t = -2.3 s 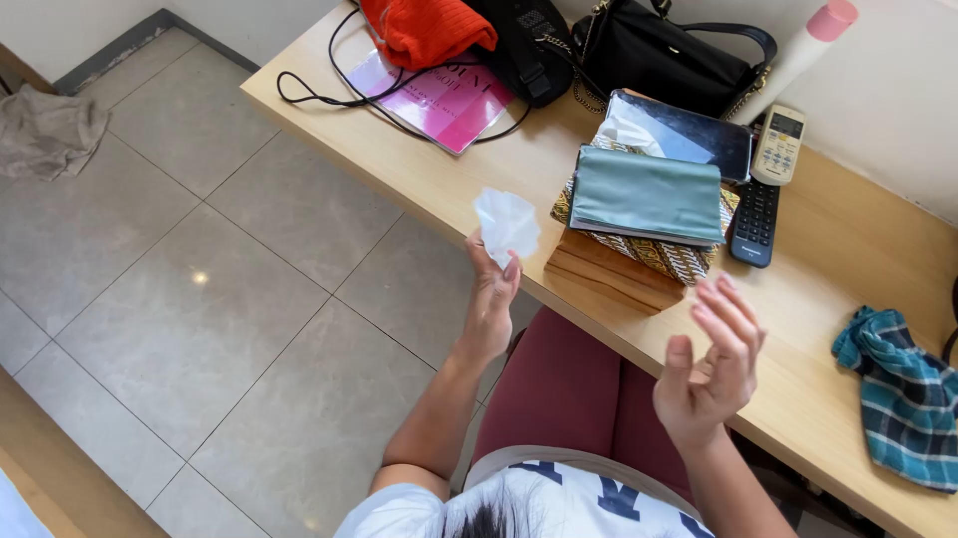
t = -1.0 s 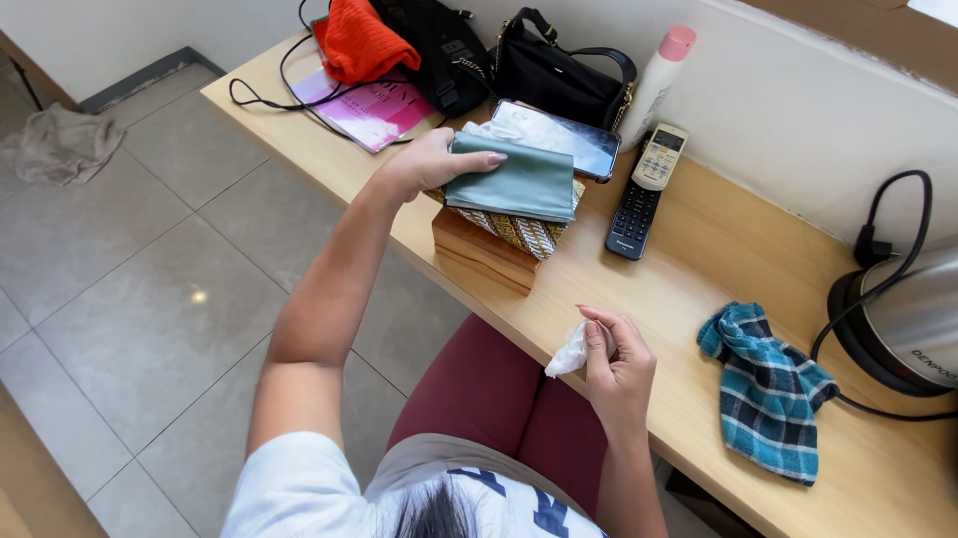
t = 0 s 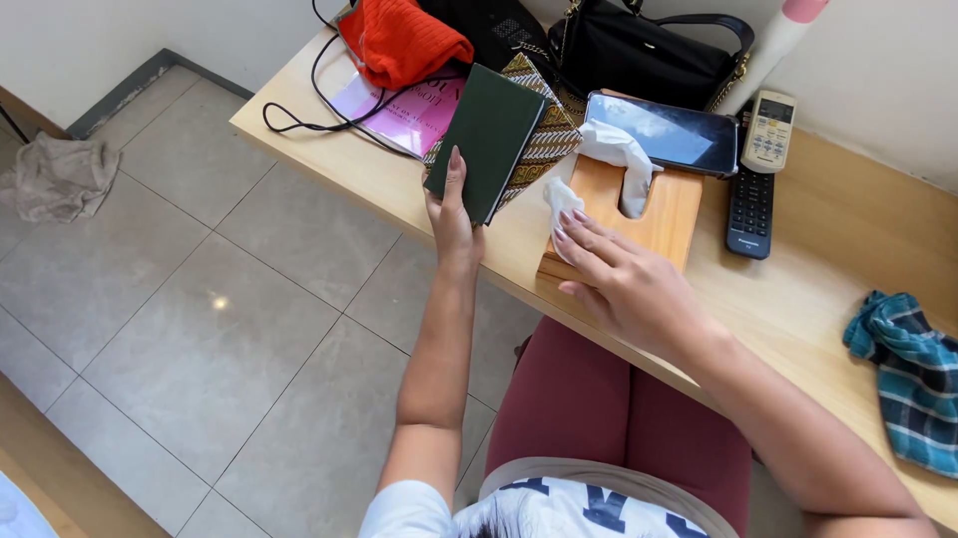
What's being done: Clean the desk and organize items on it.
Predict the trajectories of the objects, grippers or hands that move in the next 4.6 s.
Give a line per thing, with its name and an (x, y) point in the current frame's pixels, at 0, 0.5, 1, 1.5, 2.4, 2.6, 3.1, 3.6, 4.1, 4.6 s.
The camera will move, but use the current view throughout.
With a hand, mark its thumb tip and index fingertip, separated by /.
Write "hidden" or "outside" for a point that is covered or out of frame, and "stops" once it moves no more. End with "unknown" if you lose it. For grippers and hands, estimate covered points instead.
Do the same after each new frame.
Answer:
crumpled white tissue: (563, 202) (596, 193) (642, 193) (689, 214) (704, 277) (701, 255) (685, 273) (670, 291) (656, 307) (897, 412)
green notebook and patterned book stack: (494, 140) (509, 149) (504, 152) (506, 154) (616, 179) (608, 184) (608, 201) (616, 217) (643, 217) (686, 215)
wooden tissue box: (629, 209) (629, 209) (629, 209) (629, 209) (629, 209) (609, 249) (592, 255) (599, 271) (628, 277) (650, 277)
left hand: (452, 158)/(452, 153) (465, 168)/(461, 161) (460, 163)/(459, 158) (463, 164)/(465, 149) (567, 138)/(542, 111) (521, 172)/(530, 138) (531, 213)/(533, 181) (575, 280)/(534, 175) (588, 266)/(544, 183) (510, 223)/(552, 188)
right hand: (562, 278)/(561, 224) (580, 280)/(579, 223) (604, 264)/(619, 216) (643, 273)/(656, 229) (673, 325)/(680, 287) (679, 294)/(676, 269) (670, 248)/(668, 231) (659, 294)/(647, 260) (666, 316)/(660, 289) (905, 386)/(882, 381)

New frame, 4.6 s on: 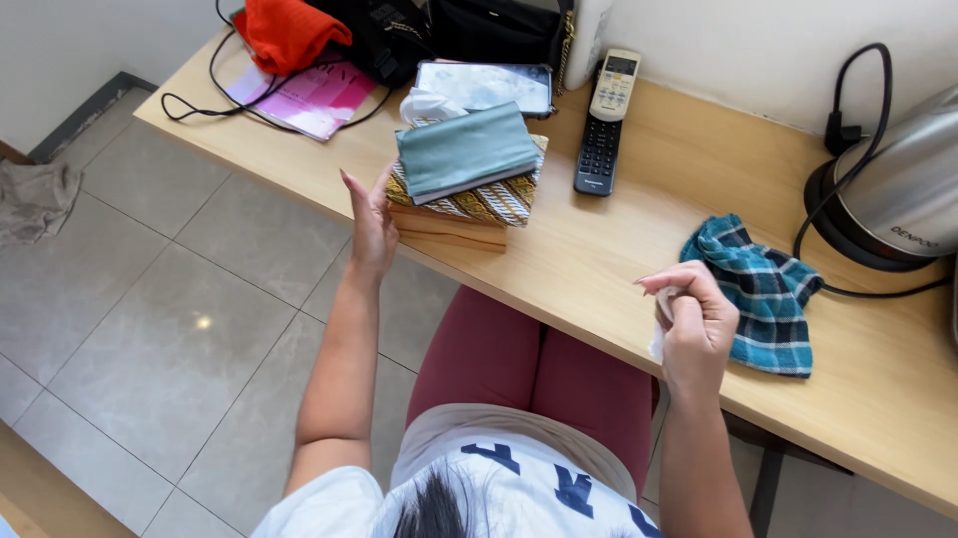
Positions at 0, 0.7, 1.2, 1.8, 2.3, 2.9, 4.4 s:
teal plaid cloth: (756, 291) (720, 228) (647, 136) (692, 137) (558, 279) (320, 215) (307, 96)
left hand: (342, 178)/(407, 154) (293, 171)/(323, 153) (328, 179)/(341, 173) (342, 180)/(352, 172) (354, 221)/(359, 206) (280, 190)/(248, 184) (401, 68)/(428, 62)
right hand: (671, 297)/(648, 292) (688, 268)/(694, 227) (594, 158)/(617, 119) (658, 147)/(664, 135) (557, 305)/(542, 281) (508, 268)/(498, 261) (553, 87)/(539, 85)

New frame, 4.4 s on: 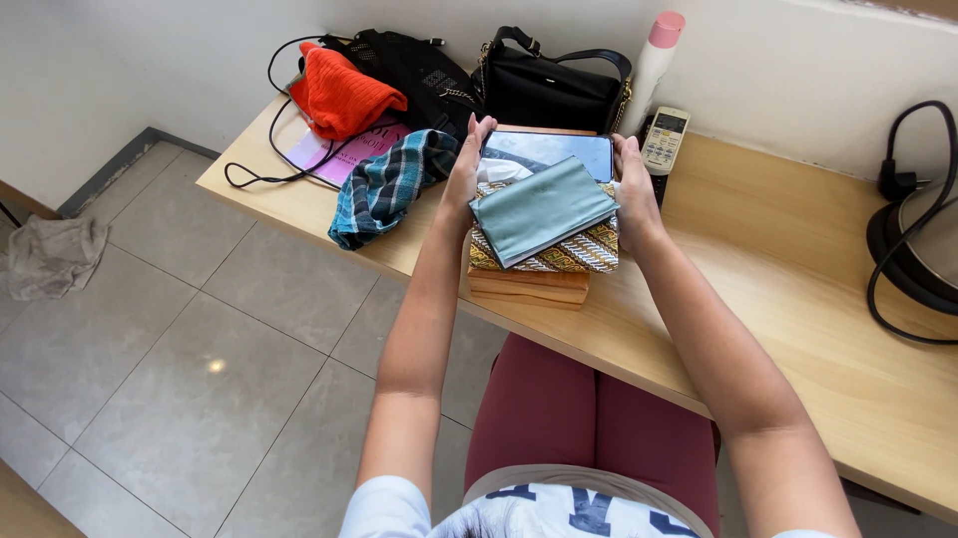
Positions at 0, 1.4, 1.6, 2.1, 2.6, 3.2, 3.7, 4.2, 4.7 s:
crumpled white tissue: hidden (670, 379) (725, 375) (858, 349) (834, 317) (826, 370) (808, 345) (792, 322) (651, 303)
green notebook and patterned book stack: (543, 217) (601, 289) (662, 275) (817, 244) (797, 202) (813, 209) (781, 154) (788, 154) (766, 154)
wooden tissue box: (531, 275) (590, 352) (643, 342) (777, 307) (761, 264) (765, 265) (743, 213) (750, 213) (725, 212)
left hand: (471, 130)/(491, 119) (491, 248)/(521, 228) (543, 229)/(574, 204) (717, 185)/(732, 160) (689, 155)/(701, 135) (666, 193)/(642, 150) (658, 175)/(645, 146) (665, 171)/(649, 144) (478, 194)/(460, 172)
right hand: (635, 138)/(609, 134) (704, 277)/(653, 281) (782, 272)/(731, 262) (944, 255)/(896, 235) (923, 233)/(852, 219) (767, 299)/(814, 296) (738, 242)/(791, 230) (740, 248)/(805, 226) (607, 293)/(606, 272)

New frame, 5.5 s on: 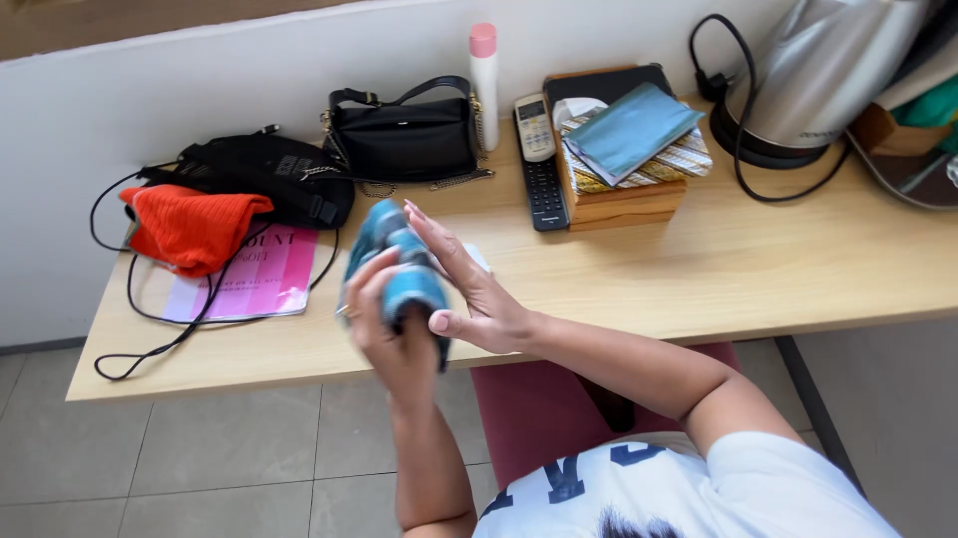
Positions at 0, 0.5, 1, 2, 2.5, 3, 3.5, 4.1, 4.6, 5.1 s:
teal plaid cloth: (398, 273) (754, 239) (724, 135) (725, 184) outside outside stops
black power cord with plug: (745, 108) (745, 108) (745, 108) (745, 108) (745, 108) (748, 57) (770, 60) (828, 67) (851, 64) (867, 73)
left hand: (415, 285)/(398, 265) (615, 220)/(620, 198) (619, 202)/(624, 190) (621, 169)/(620, 157) (726, 71)/(676, 47) (715, 4)/outside outside (838, 23)/(769, 29) (840, 19)/(761, 37) (831, 27)/(756, 45)
right hand: (422, 320)/(419, 220) (697, 293)/(697, 239) (665, 168)/(678, 116) (664, 207)/(664, 174) (880, 236)/(900, 184) (754, 203)/(777, 183) (755, 196)/(783, 173) (749, 196)/(814, 134) (731, 209)/(774, 161) (745, 221)/(772, 152)

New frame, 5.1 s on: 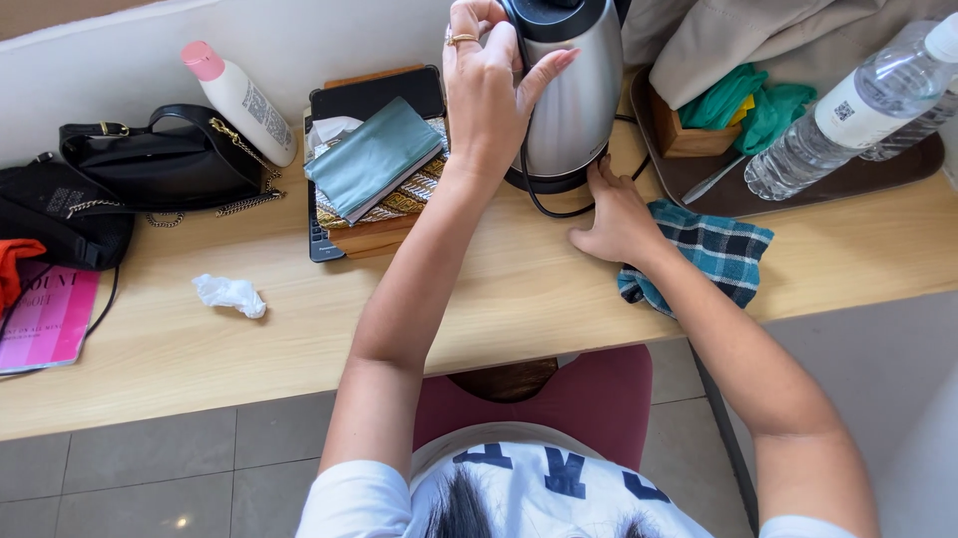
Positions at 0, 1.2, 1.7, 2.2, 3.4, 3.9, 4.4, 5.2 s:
stainless steel electric kettle: (566, 90) (556, 101) (568, 94) (554, 96) (524, 89) (516, 92) (503, 117) (503, 117)
black power cord with plug: (527, 142) (524, 171) (519, 163) (531, 140) (539, 66) (574, 10) (501, 14) (371, 21)
left hand: (574, 48)/(508, 70) (578, 50)/(515, 69) (574, 44)/(520, 69) (544, 49)/(521, 69) outside outside unknown
right hand: (578, 231)/(601, 156) (574, 232)/(613, 216) (590, 139)/(616, 105) (588, 130)/(595, 84) (558, 136)/(575, 79) (579, 115)/(553, 80) (652, 67)/(614, 56) outside

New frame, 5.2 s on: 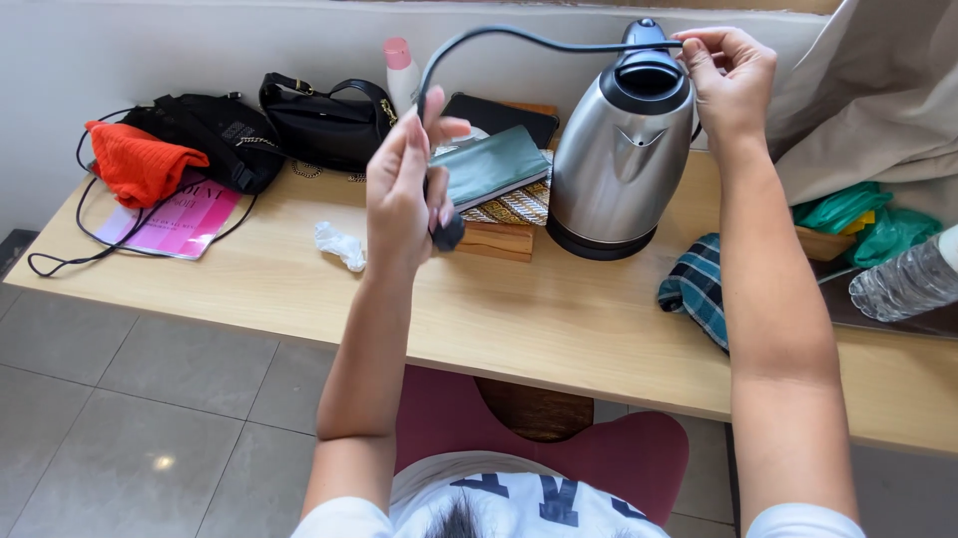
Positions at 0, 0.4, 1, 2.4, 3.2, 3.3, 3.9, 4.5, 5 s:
stainless steel electric kettle: (621, 157) (621, 157) (621, 157) (649, 138) (655, 151) (659, 151) (630, 165) (634, 159) (638, 168)
black power cord with plug: (554, 43) (539, 145) (570, 195) (674, 212) (683, 202) (679, 208) (667, 206) (649, 211) (695, 178)
left hand: (411, 127)/(438, 92) (497, 265)/(496, 219) (574, 332)/(563, 270) (693, 119)/(661, 32) (649, 153)/(668, 36) (646, 142)/(658, 17) (642, 63)/(667, 46) (646, 56)/(675, 42) (657, 56)/(688, 43)
right hand: (688, 36)/(683, 31) (727, 74)/(730, 38) (563, 256)/(571, 205) (786, 286)/(788, 269) (751, 144)/(785, 109) (737, 154)/(777, 111) (723, 136)/(718, 98) (711, 147)/(705, 136) (773, 92)/(769, 84)

